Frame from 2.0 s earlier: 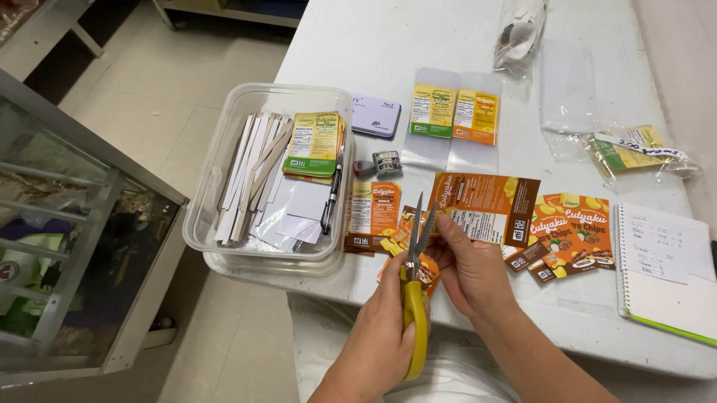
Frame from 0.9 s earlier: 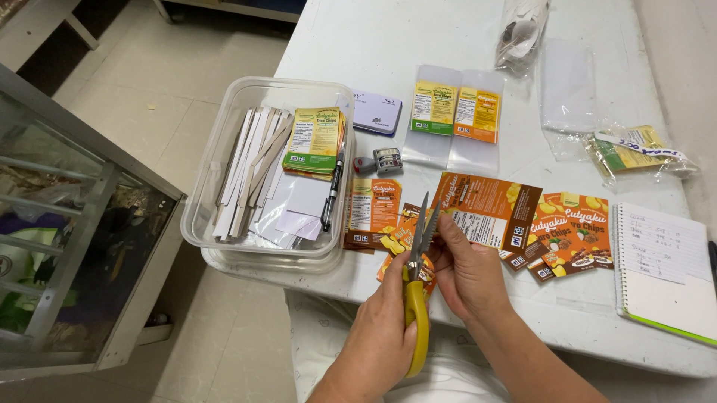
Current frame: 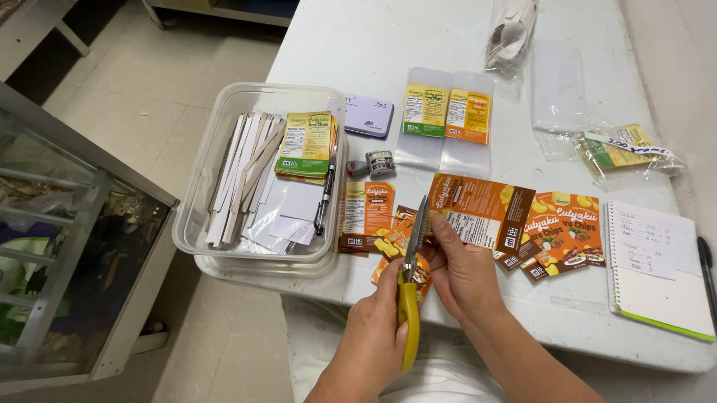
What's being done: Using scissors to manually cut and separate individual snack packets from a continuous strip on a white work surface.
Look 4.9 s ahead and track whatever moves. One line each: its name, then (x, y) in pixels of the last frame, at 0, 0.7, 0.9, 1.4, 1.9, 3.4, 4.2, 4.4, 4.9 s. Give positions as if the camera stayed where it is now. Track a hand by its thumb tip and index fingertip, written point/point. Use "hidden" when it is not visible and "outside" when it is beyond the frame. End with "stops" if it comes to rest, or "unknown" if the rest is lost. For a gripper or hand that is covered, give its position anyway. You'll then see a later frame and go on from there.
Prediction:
yellow-handled scissors: (408, 282) (407, 276) (406, 277) (407, 276) (390, 278) (362, 250) (376, 243) (386, 254) (411, 281)
orange and brown snack label: (481, 212) (476, 222) (476, 222) (471, 229) (520, 234) (577, 219) stops
orange and brown snack label: (366, 216) (366, 216) (366, 216) (366, 216) (366, 216) (426, 259) (455, 263) (471, 240) (496, 212)
left hand: (401, 324)/(403, 258) (401, 317)/(398, 253) (400, 318)/(399, 255) (401, 315)/(400, 255) (408, 302)/(396, 268) (389, 271)/(366, 229) (404, 263)/(374, 222) (412, 276)/(391, 232) (412, 316)/(401, 246)
right hand: (435, 219)/(429, 212) (429, 228)/(423, 215) (428, 228)/(423, 218) (426, 236)/(425, 219) (499, 209)/(467, 205) (423, 209)/(415, 213) (411, 274)/(404, 242) (434, 245)/(435, 245) (449, 211)/(435, 212)

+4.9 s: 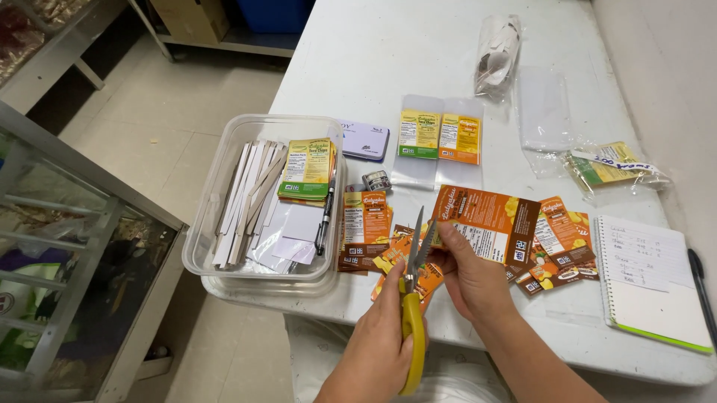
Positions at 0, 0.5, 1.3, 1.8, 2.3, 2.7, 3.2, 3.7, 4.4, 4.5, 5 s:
yellow-handled scissors: (410, 293) (411, 292) (411, 289) (412, 291) (412, 292) (407, 286) (407, 287) (408, 284) (372, 283) stops
orange and brown snack label: (485, 226) (485, 229) (483, 228) (485, 228) (484, 228) (473, 237) (472, 237) (468, 243) (508, 220) stops
small bunch of orange snack labels: (365, 223) (365, 223) (365, 223) (365, 223) (365, 223) (365, 223) (365, 223) (365, 223) (365, 223) (369, 222) (393, 194)
left hand: (412, 327)/(399, 260) (408, 333)/(401, 263) (410, 327)/(400, 259) (406, 331)/(405, 263) (404, 334)/(407, 268) (402, 328)/(402, 261) (401, 327)/(401, 265) (399, 326)/(400, 264) (385, 309)/(379, 269) (380, 312)/(376, 271) (374, 315)/(369, 269)
right hand: (443, 226)/(430, 227) (442, 229)/(432, 221) (443, 227)/(431, 223) (441, 229)/(435, 222) (440, 228)/(435, 214) (430, 238)/(424, 235) (430, 237)/(424, 236) (429, 244)/(430, 233) (387, 214)/(397, 197) (373, 218)/(388, 201) (407, 190)/(406, 178)

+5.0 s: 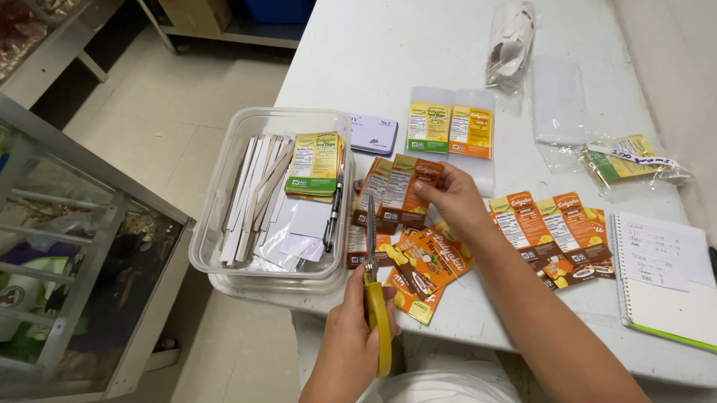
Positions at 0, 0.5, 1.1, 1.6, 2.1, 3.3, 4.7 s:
yellow-handled scissors: (373, 283) (371, 284) (357, 286) (363, 287) (367, 286) (383, 238) (415, 302)
small bunch of orange snack labels: (401, 193) (408, 182) (416, 210) (436, 214) stops
orange and brown snack label: hidden hidden (373, 230) (373, 230) (387, 202) (503, 265) (491, 227)
left hand: (381, 315)/(375, 268) (386, 309)/(373, 269) (376, 304)/(361, 268) (382, 305)/(369, 273) (383, 307)/(369, 268) (405, 258)/(385, 229) (422, 329)/(410, 276)
right hand: (414, 187)/(413, 174) (425, 181)/(430, 160) (420, 197)/(419, 172) (407, 210)/(413, 198) (405, 181)/(410, 183) (510, 220)/(511, 213) (457, 233)/(461, 228)

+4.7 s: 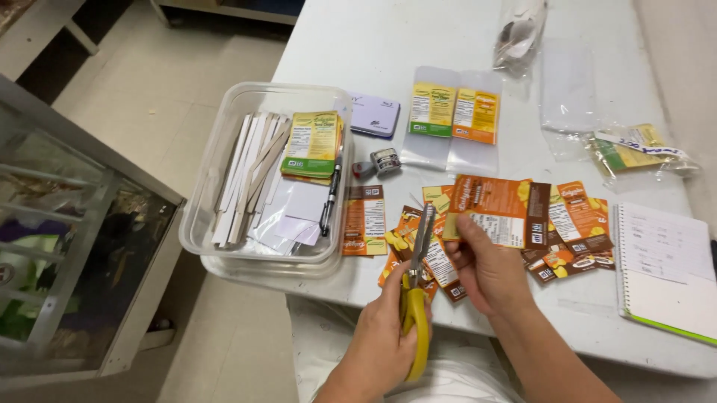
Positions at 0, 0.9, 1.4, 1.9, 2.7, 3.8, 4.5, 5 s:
yellow-handled scissors: (414, 288) (421, 286) (420, 284) (418, 283) (412, 281) (389, 274) (384, 260) (379, 251)
orange and brown snack label: (497, 213) (494, 220) (497, 218) (497, 219) (480, 232) (529, 212) (543, 188) (543, 188)
orange and brown snack label: (444, 266) (444, 266) (444, 266) (444, 266) (444, 266) (444, 266) (462, 262) (476, 268)
left hand: (421, 315)/(410, 261) (422, 317)/(410, 252) (417, 321)/(409, 254) (412, 322)/(411, 255) (412, 317)/(403, 252) (406, 295)/(395, 263) (400, 287)/(378, 242) (412, 268)/(386, 239)
right hand: (461, 218)/(465, 213) (451, 221)/(456, 196) (450, 219)/(457, 196) (450, 220)/(453, 198) (433, 237)/(434, 221) (529, 200)/(503, 194) (460, 255)/(463, 231) (429, 314)/(404, 257)

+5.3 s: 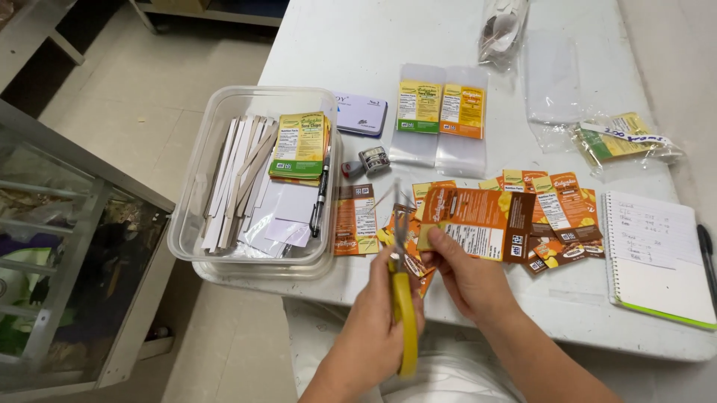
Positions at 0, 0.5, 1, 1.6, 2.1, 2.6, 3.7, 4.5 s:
yellow-handled scissors: (400, 273) (412, 283) (411, 284) (410, 283) (410, 284) (407, 282) (405, 279) (416, 293)
orange and brown snack label: (477, 224) (489, 216) (487, 217) (489, 218) (487, 219) (476, 225) (474, 231) (462, 218)
left hand: (418, 300)/(404, 247) (409, 325)/(406, 254) (409, 321)/(407, 255) (406, 320)/(408, 256) (403, 325)/(405, 262) (401, 324)/(399, 258) (399, 322)/(398, 260) (410, 335)/(418, 267)
right hand: (433, 234)/(436, 221) (441, 219)/(434, 209) (440, 222)/(438, 204) (441, 221)/(438, 204) (436, 222)/(439, 202) (427, 230)/(421, 218) (427, 234)/(423, 216) (364, 222)/(369, 185)

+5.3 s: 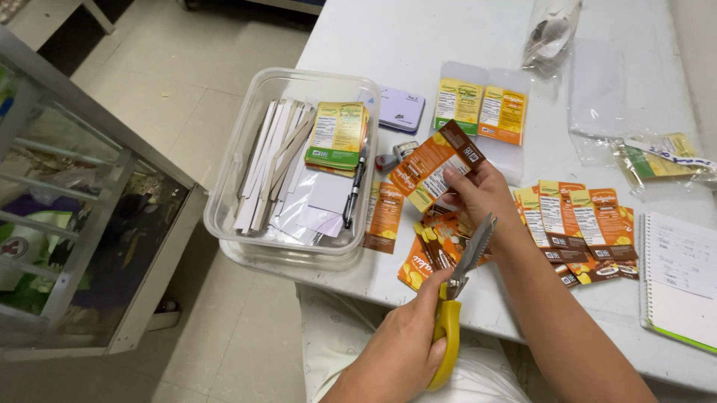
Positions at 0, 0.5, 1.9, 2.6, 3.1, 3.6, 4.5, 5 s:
yellow-handled scissors: (449, 300) (417, 261) (445, 270) (442, 269) (441, 270) (441, 270) (439, 273) (434, 268)
orange and brown snack label: (437, 166) (472, 169) (534, 207) (533, 206) (532, 208) (532, 207) (532, 208) (509, 222)
left hand: (436, 340)/(449, 273) (437, 286)/(415, 235) (438, 310)/(436, 235) (437, 308)/(433, 234) (436, 307)/(433, 234) (431, 310)/(435, 239) (428, 312)/(439, 245) (425, 309)/(428, 234)
right hand: (447, 170)/(450, 159) (478, 180)/(479, 189) (478, 218)/(469, 206) (477, 216)/(465, 204) (478, 217)/(470, 203) (476, 218)/(465, 210) (476, 217)/(467, 207) (457, 232)/(441, 225)

